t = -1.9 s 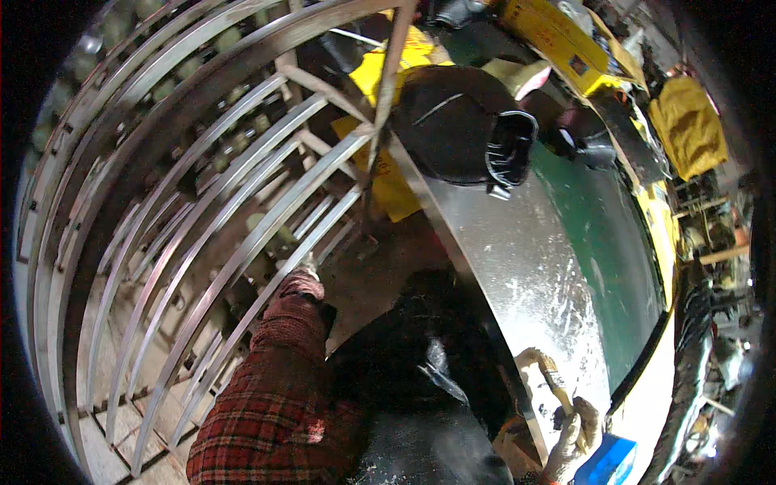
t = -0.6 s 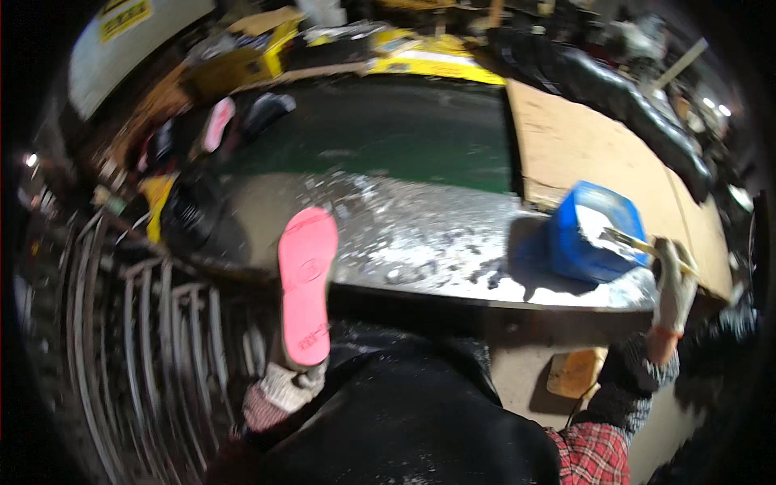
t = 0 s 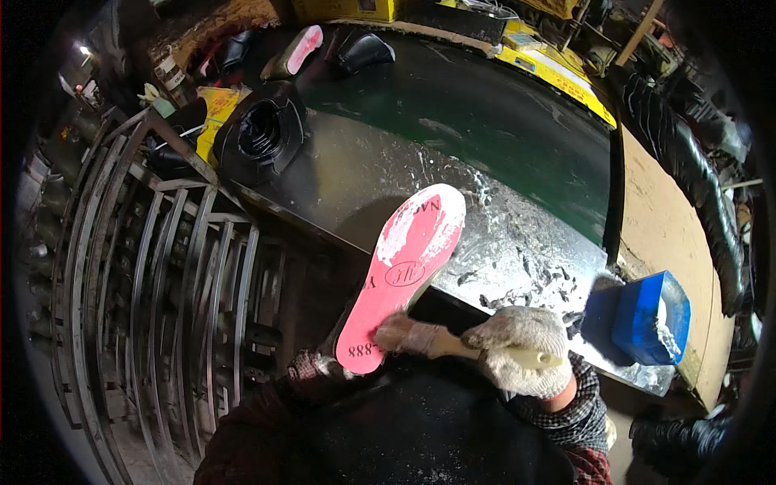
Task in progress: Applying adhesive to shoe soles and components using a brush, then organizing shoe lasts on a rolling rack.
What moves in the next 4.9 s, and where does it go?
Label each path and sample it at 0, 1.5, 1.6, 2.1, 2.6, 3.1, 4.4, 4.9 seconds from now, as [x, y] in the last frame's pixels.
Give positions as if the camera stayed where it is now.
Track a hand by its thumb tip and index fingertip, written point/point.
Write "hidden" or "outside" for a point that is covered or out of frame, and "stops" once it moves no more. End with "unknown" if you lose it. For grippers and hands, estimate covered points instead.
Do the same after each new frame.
wooden-handled glue brush: [458, 346] [481, 216] [479, 229] [499, 305] [546, 306] [679, 330] [453, 386] [630, 276]
green shoe last with pink insole: [400, 276] [397, 280] [403, 269] [379, 64] stops
black fur-lined shoe upper: [261, 131] [261, 131] [261, 131] [261, 131] [255, 75] [483, 232] [466, 230] [454, 257]
left hand: [366, 312]/[388, 313] [348, 297]/[380, 295] [348, 290]/[382, 288] [290, 150]/[300, 129] [198, 89]/[192, 75] [539, 264]/[555, 204] [414, 313]/[419, 260] [442, 309]/[441, 246]
right hand: [514, 300]/[508, 284] [509, 264]/[495, 238] [498, 258]/[479, 232] [511, 337]/[513, 314] [547, 339]/[556, 320] [688, 321]/[684, 327] [492, 386]/[482, 362] [634, 300]/[632, 291]

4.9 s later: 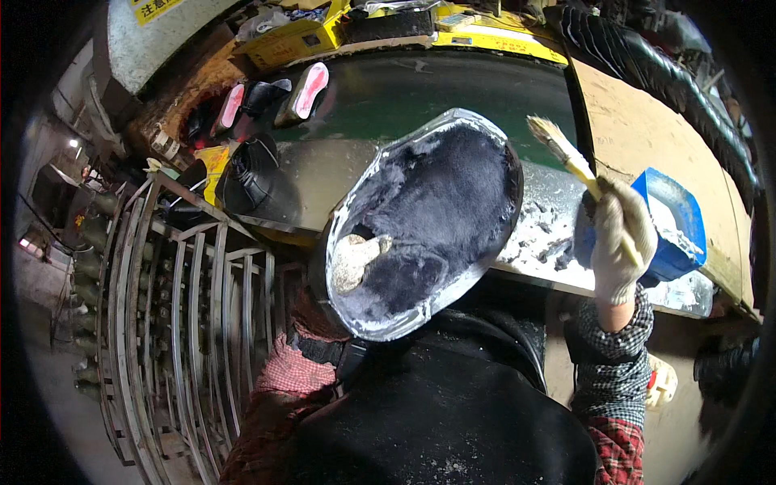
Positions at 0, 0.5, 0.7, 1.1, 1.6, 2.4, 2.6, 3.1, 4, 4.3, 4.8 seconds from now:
wooden-handled glue brush: [582, 173] [471, 318] [480, 263] [544, 223] [520, 217] [430, 247] [454, 258] [560, 212] [606, 239] [468, 197] [403, 324]
black fur-lined shoe upper: [418, 224] [404, 232] [424, 245] [362, 171] [264, 93] stops
green shoe last with pink insole: hidden hidden hidden hidden hidden hidden hidden [306, 273] [393, 252] [390, 262] [411, 252]
left hand: [392, 263]/[380, 210] [466, 244]/[459, 156] [480, 265]/[511, 184] [301, 210]/[288, 181] [322, 166]/[337, 162] [308, 336]/[303, 338] [315, 338]/[312, 333] [301, 330]/[308, 297] [347, 285]/[376, 302] [352, 292]/[381, 298] [362, 277]/[395, 275]
right hand: [599, 197]/[593, 189] [502, 309]/[498, 302] [543, 220]/[510, 238] [581, 220]/[566, 225] [565, 209]/[553, 221] [461, 233]/[462, 231] [473, 258]/[470, 249] [591, 232]/[591, 212] [635, 256]/[629, 240] [480, 189]/[477, 197] [409, 330]/[416, 317]

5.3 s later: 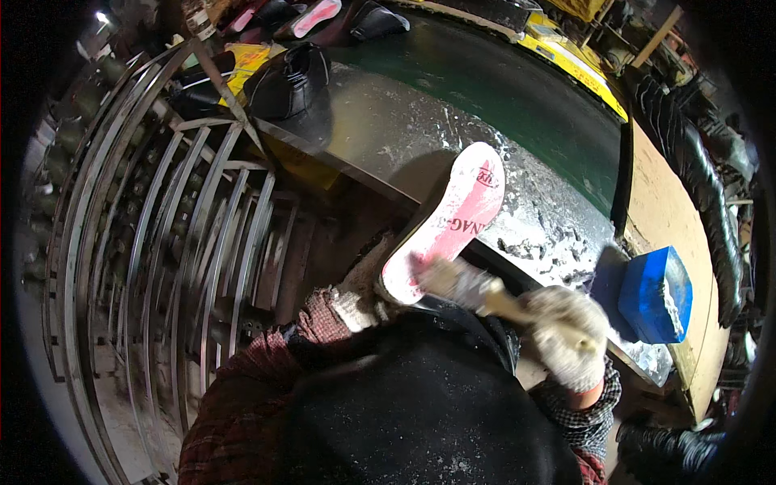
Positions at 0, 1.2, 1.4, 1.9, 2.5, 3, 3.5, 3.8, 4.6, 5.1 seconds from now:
wooden-handled glue brush: [500, 303] [513, 251] [533, 270] [699, 304] [664, 294] [564, 258] [515, 207] [534, 291] [547, 328] [569, 235]
green shoe last with pink insole: [443, 224] [405, 19] stops
black fur-lined shoe upper: [289, 82] [300, 81] [283, 71] [269, 32] [458, 210] [436, 185] [498, 187] [486, 182] [489, 196] [513, 260]
left hand: [391, 234]/[429, 241] [291, 80]/[276, 75] [252, 58]/[248, 59] [309, 107]/[297, 72] [419, 222]/[435, 216] [419, 207]/[438, 203] [442, 228]/[464, 217] [432, 173]/[453, 155] [467, 207]/[474, 165] [512, 264]/[526, 219]
right hand: [537, 321]/[533, 296] [525, 285]/[531, 265] [544, 302]/[551, 284] [703, 329]/[704, 319] [682, 320]/[680, 309] [590, 262]/[581, 254] [494, 259]/[490, 224] [552, 295]/[543, 288] [555, 348]/[558, 331] [571, 276]/[585, 252]

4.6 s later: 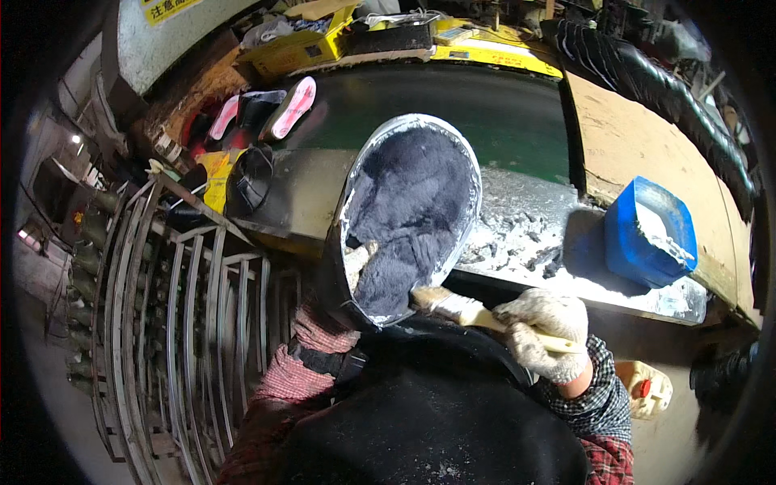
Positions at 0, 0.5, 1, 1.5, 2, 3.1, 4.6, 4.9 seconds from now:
wooden-handled glue brush: [487, 320] [437, 232] [519, 247] [527, 232] [440, 226] [697, 236] [386, 229] [443, 285]
black fur-lined shoe upper: [406, 221] [428, 274] [351, 168] [263, 109] stops
green shoe last with pink insole: hidden hidden hidden hidden [277, 385] [367, 227] [393, 260] [392, 259]
left hand: [377, 240]/[381, 202] [414, 274]/[423, 230] [301, 198]/[303, 185] [309, 156]/[328, 153] [302, 376]/[303, 380] [314, 267]/[336, 241] [359, 291]/[388, 290] [357, 280]/[390, 278]
right hand: [503, 337]/[503, 320] [465, 267]/[455, 241] [542, 263]/[541, 251] [550, 233]/[541, 229] [458, 225]/[456, 212] [710, 233]/[704, 236] [393, 238]/[399, 239] [463, 295]/[465, 282]

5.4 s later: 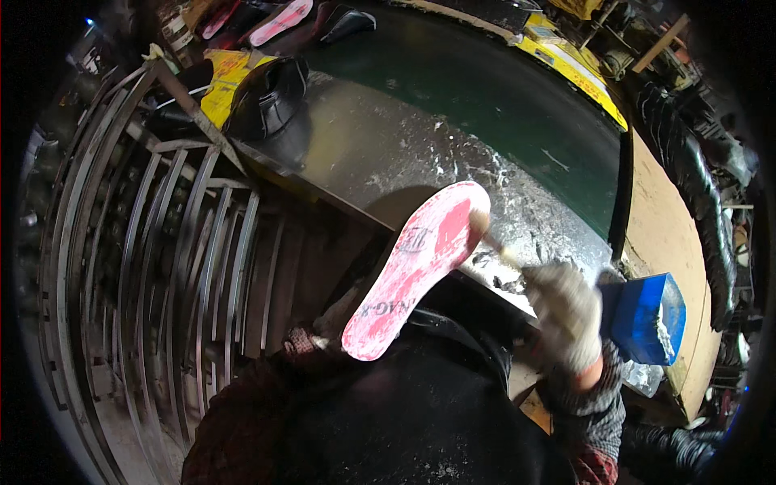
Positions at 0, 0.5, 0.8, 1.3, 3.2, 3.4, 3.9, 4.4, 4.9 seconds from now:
wooden-handled glue brush: [512, 258] [438, 349] [463, 274] [541, 291] [579, 301] [537, 232] [487, 377] [579, 324] [541, 360]
green shoe last with pink insole: [415, 269] [429, 248] [397, 175] [384, 24] stops
black fur-lined shoe upper: [269, 99] [269, 99] [269, 99] [269, 99] [442, 225] [486, 242] [513, 214] [486, 229] [485, 224]
left hand: [364, 283]/[400, 293] [364, 263]/[407, 269] [348, 183]/[383, 190] [270, 41]/[236, 28] [428, 272]/[443, 238] [478, 288]/[492, 253] [475, 245]/[487, 201] [467, 298]/[491, 235] [488, 239]/[497, 212]
right hand: [528, 294]/[532, 271] [475, 390]/[447, 373] [483, 323]/[484, 299] [554, 319]/[556, 307] [606, 301]/[592, 294] [552, 256]/[547, 224] [518, 395]/[509, 368] [595, 333]/[593, 324] [559, 369]/[553, 357]

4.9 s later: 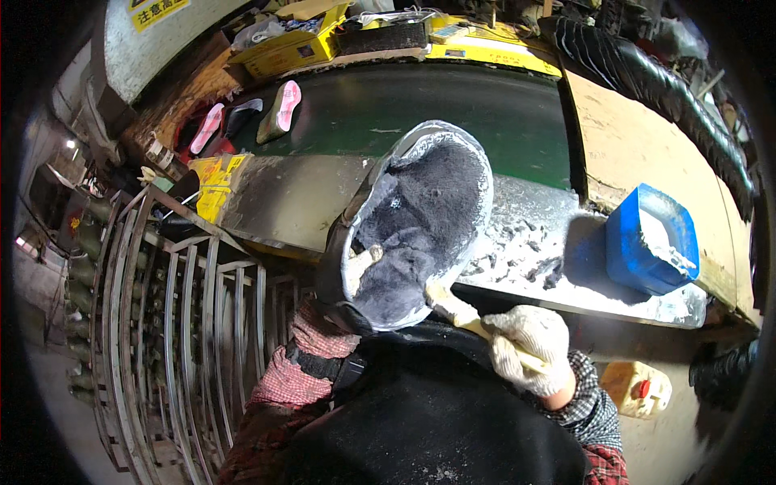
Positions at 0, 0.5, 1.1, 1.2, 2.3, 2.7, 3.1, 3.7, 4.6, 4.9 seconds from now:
wooden-handled glue brush: [475, 325] [428, 272] [534, 232] [542, 239] [417, 242] [516, 199] [700, 240] [472, 268] [404, 306] [456, 303]
black fur-lined shoe upper: [409, 227] [429, 267] [346, 203] [346, 202] [288, 104] stops
green shoe last with pink insole: hidden hidden hidden hidden [281, 417] [312, 339] [346, 248] [370, 273] [389, 275] [382, 271]
left hand: [381, 237]/[398, 212] [409, 288]/[434, 266] [278, 238]/[267, 213] [271, 205]/[273, 188] [297, 406]/[295, 406] [310, 381]/[318, 367] [289, 282]/[321, 264] [334, 304]/[369, 303] [349, 310]/[389, 304] [345, 307]/[387, 301]
right hand: [498, 330]/[492, 319] [447, 307]/[440, 263] [544, 241]/[543, 231] [559, 247]/[559, 235] [430, 241]/[432, 231] [549, 217]/[552, 192] [711, 235]/[705, 239] [516, 265]/[514, 249] [404, 298]/[407, 298] [472, 314]/[472, 305]

